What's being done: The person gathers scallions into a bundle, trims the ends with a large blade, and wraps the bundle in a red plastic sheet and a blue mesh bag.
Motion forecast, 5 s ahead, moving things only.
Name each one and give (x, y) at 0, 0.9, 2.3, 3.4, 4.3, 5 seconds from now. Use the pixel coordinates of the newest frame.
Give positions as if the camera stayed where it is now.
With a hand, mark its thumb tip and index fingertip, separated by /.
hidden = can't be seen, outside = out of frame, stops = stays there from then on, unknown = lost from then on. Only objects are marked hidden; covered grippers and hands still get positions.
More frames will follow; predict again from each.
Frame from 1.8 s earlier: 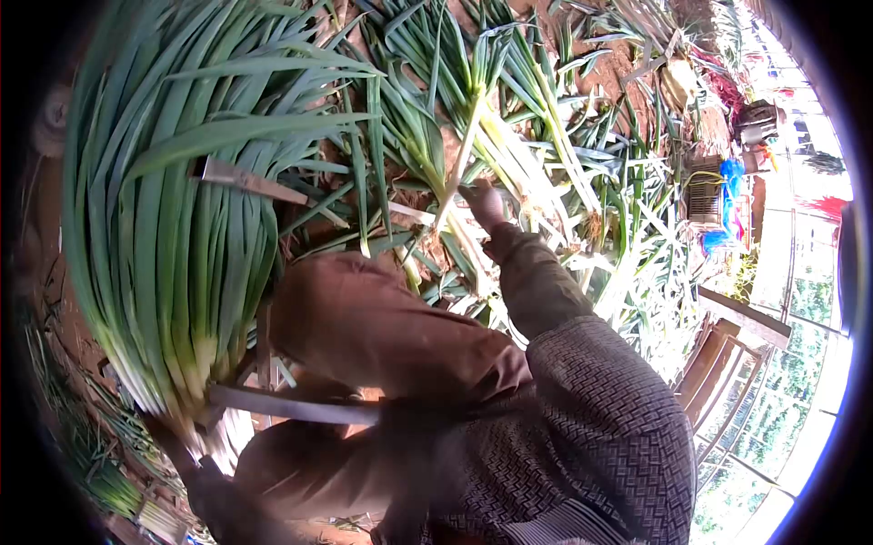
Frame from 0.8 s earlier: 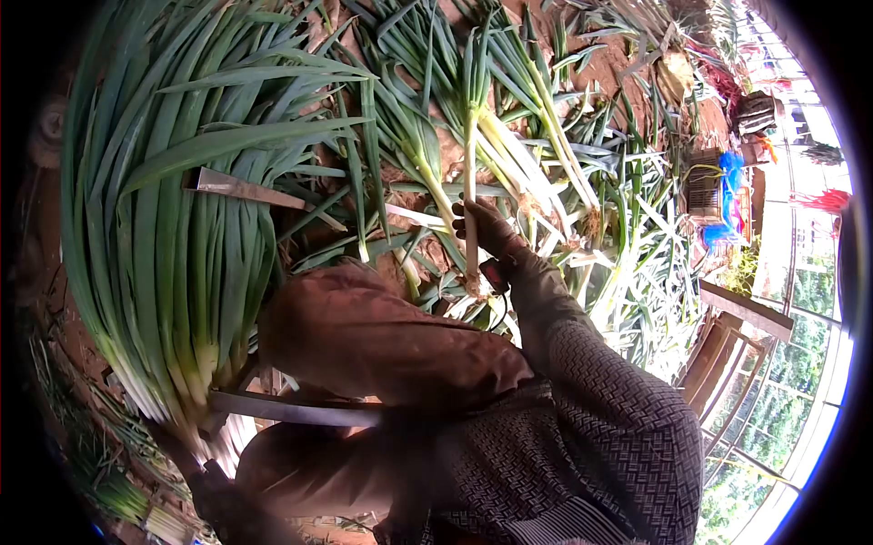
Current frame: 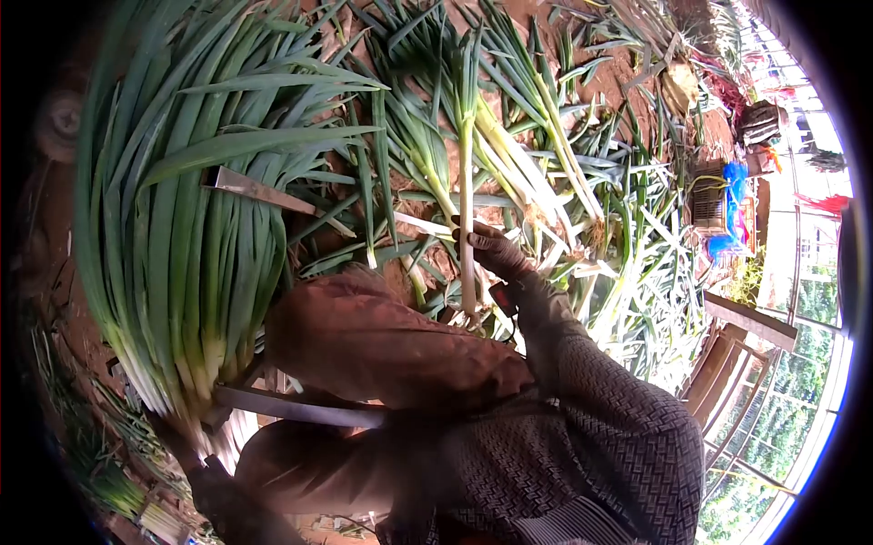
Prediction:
single scallion: (467, 163) (568, 159) (111, 387) (122, 387) (115, 352) (105, 331)
left hand: (153, 414)/(146, 403) (165, 414)/(156, 401) (158, 421)/(149, 416) (149, 447)/(152, 440) (165, 413)/(147, 409) (167, 410)/(144, 406)
right hand: (472, 235)/(456, 222) (596, 172)/(589, 160) (140, 419)/(137, 417) (151, 411)/(149, 404) (114, 350)/(106, 327) (89, 262)/(91, 201)

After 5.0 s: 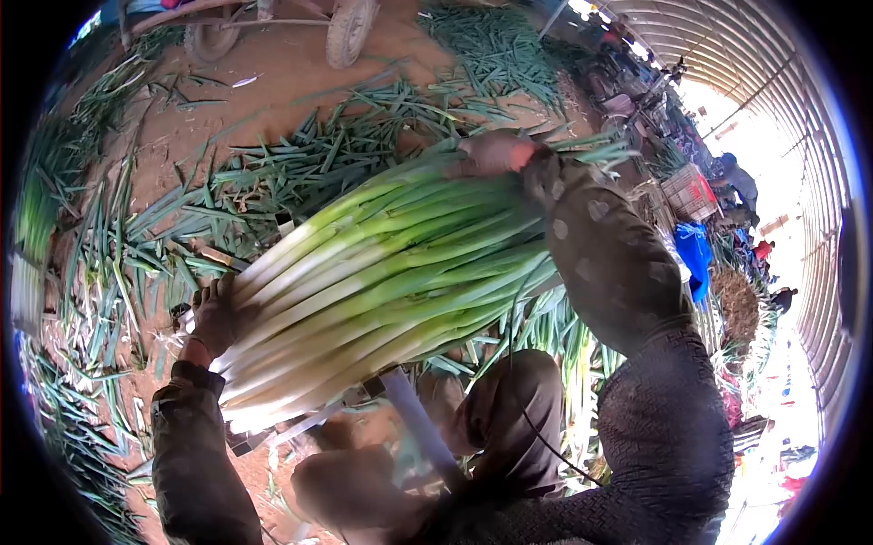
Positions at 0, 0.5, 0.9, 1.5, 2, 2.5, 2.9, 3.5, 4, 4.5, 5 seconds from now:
single scallion: (348, 204) (342, 208) (342, 204) (322, 218) hidden hidden hidden hidden hidden hidden hidden
metal clamp bar: (420, 429) (420, 429) (420, 429) (420, 429) (420, 429) (420, 429) (433, 448) (486, 490) (369, 264) (302, 206) (310, 229)
left hand: (254, 310)/(228, 272) (254, 310)/(228, 274) (256, 312)/(226, 274) (255, 306)/(230, 271) (322, 329)/(274, 262) (324, 324)/(278, 263) (324, 328)/(270, 266) (325, 321)/(281, 262) (320, 331)/(274, 265) (318, 350)/(274, 264) (321, 341)/(277, 269)
right hand: (443, 176)/(459, 151) (455, 162)/(473, 146) (468, 144)/(476, 136) (445, 192)/(439, 154) (442, 188)/(441, 150) (453, 450)/(457, 425) (463, 519)/(470, 478) (553, 541)/(559, 522) (302, 102)/(348, 97) (262, 152)/(268, 146) (276, 165)/(292, 177)

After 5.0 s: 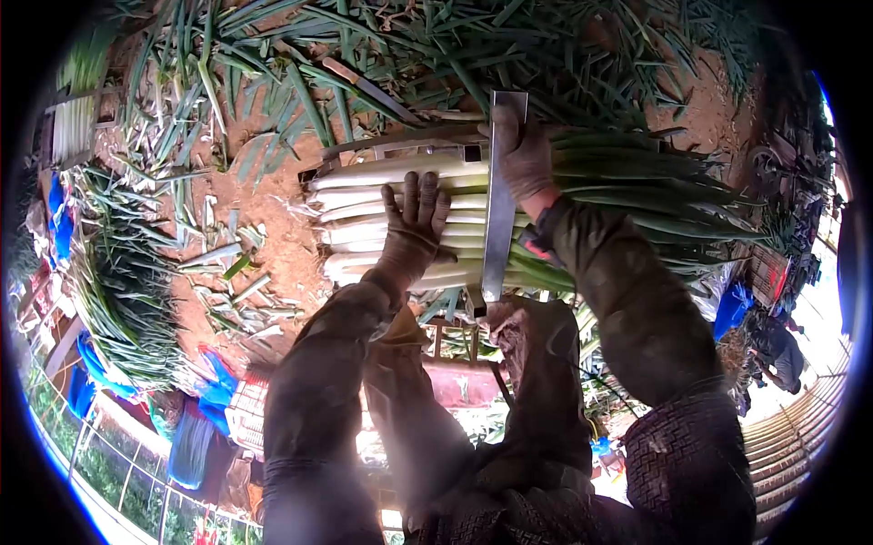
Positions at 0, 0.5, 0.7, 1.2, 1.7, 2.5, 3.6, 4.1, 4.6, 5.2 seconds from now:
metal clamp bar: (501, 198) (498, 197) (499, 187) (504, 213) (487, 135) (481, 130) (497, 185) (492, 202) (497, 223) (497, 223)
left hand: (457, 261)/(443, 189) (459, 257)/(448, 188) (472, 134)/(463, 93) (537, 106)/(528, 98) (507, 53)/(478, 64) (518, 50)/(487, 70) (529, 60)/(500, 66) (517, 74)/(501, 59) (487, 61)/(474, 49) (632, 230)/(660, 174)
right hand: (492, 111)/(497, 111) (503, 115)/(505, 113) (509, 116)/(514, 106) (527, 118)/(542, 99) (527, 125)/(545, 101) (514, 132)/(529, 112) (428, 138)/(426, 138) (478, 190)/(491, 199) (660, 253)/(658, 278) (642, 243)/(653, 295)

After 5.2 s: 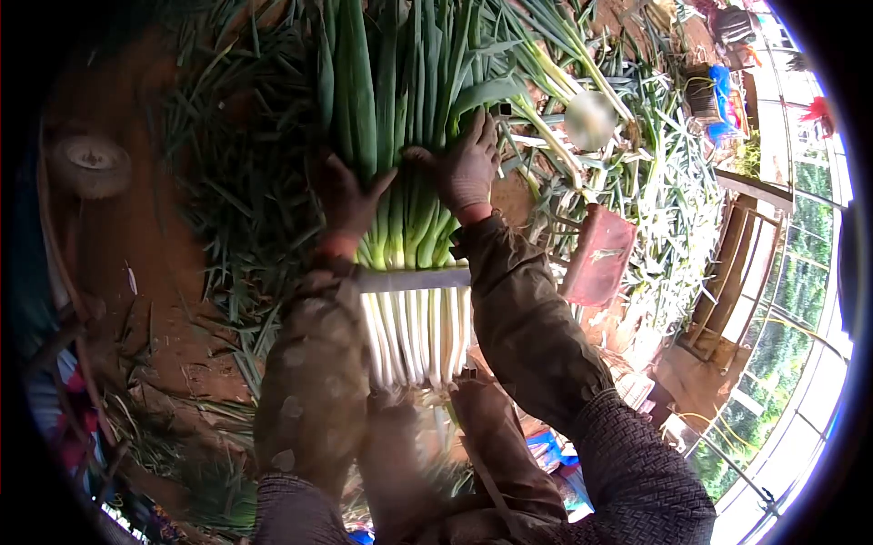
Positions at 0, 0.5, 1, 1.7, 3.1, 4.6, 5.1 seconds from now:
metal end plate with rails: hidden hidden hidden (461, 372) (463, 374) (509, 342) (507, 403)
left hand: (394, 171)/(325, 141) (402, 140)/(335, 112) (400, 143)/(335, 122) (343, 179)/(314, 157) (415, 386)/(391, 348) (443, 279)/(476, 237) (423, 283)/(462, 235)
right hand: (410, 151)/(486, 108) (405, 129)/(445, 90) (402, 125)/(442, 90) (507, 294)/(514, 280) (469, 375)/(455, 364) (516, 378)/(498, 368) (518, 393)/(502, 382)

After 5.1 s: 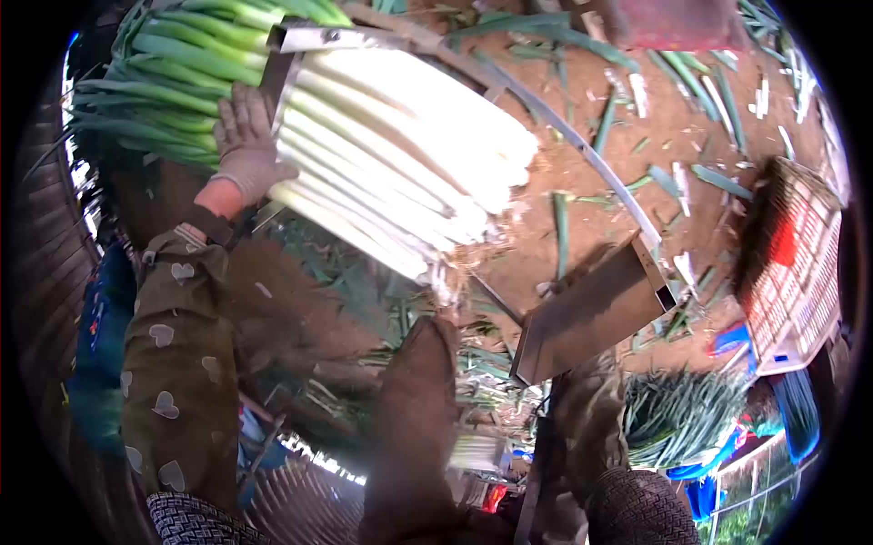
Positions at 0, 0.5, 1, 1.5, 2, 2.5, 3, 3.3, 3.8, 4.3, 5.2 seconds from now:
metal end plate with rails: (593, 311) (740, 245) (714, 7) stops
long knife with wooden handle: hidden hidden hidden hidden (375, 213) (348, 278) (300, 393) (265, 412) (202, 445) (176, 506) hidden
left hand: (290, 171)/(259, 94) (297, 171)/(253, 90) (289, 167)/(258, 87) (308, 281)/(284, 268) (382, 258)/(375, 258) (349, 345)/(348, 340) (322, 456)/(327, 443) (329, 499)/(334, 486) (298, 510)/(304, 494) (277, 512)/(284, 495) unknown
right hand: (632, 281)/(594, 263) (779, 311)/(759, 269) (750, 59)/(758, 74) (487, 361)/(491, 353) (478, 352)/(479, 347) (445, 396)/(452, 387) unknown

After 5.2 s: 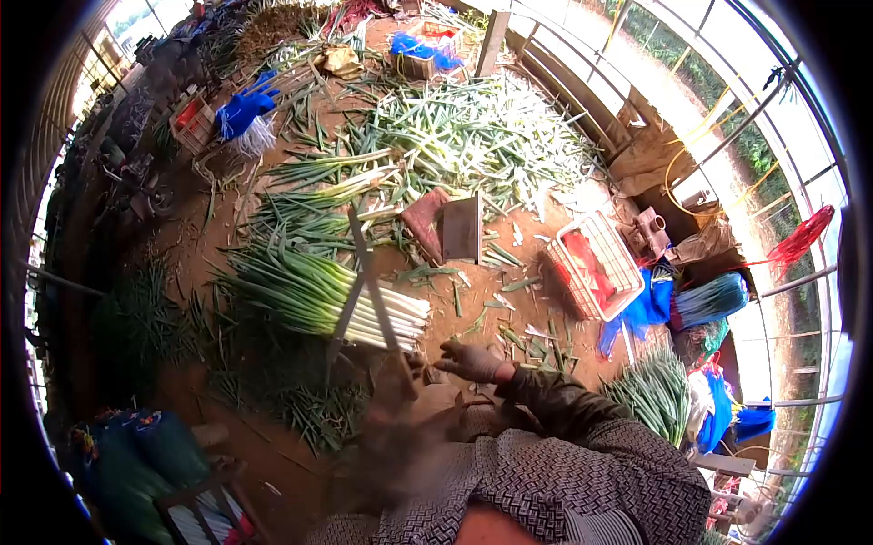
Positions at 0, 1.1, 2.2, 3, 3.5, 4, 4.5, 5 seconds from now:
long knife with wooden handle: (378, 300) hidden (599, 324) (620, 324) (618, 289) (608, 305) stops
left hand: (396, 353)/(411, 355) (377, 459)/(369, 457) (489, 325)/(481, 331) (573, 240)/(566, 247) (558, 273)/(554, 280) (566, 312)/(558, 318) (565, 317)/(559, 325) (571, 310)/(563, 317)
right hand: (436, 363)/(444, 346) (559, 404)/(563, 395) (597, 365)/(598, 371) (621, 344)/(621, 351) (618, 289)/(616, 294) (625, 308)/(624, 312) (619, 316)/(620, 315) (611, 339)/(611, 343)

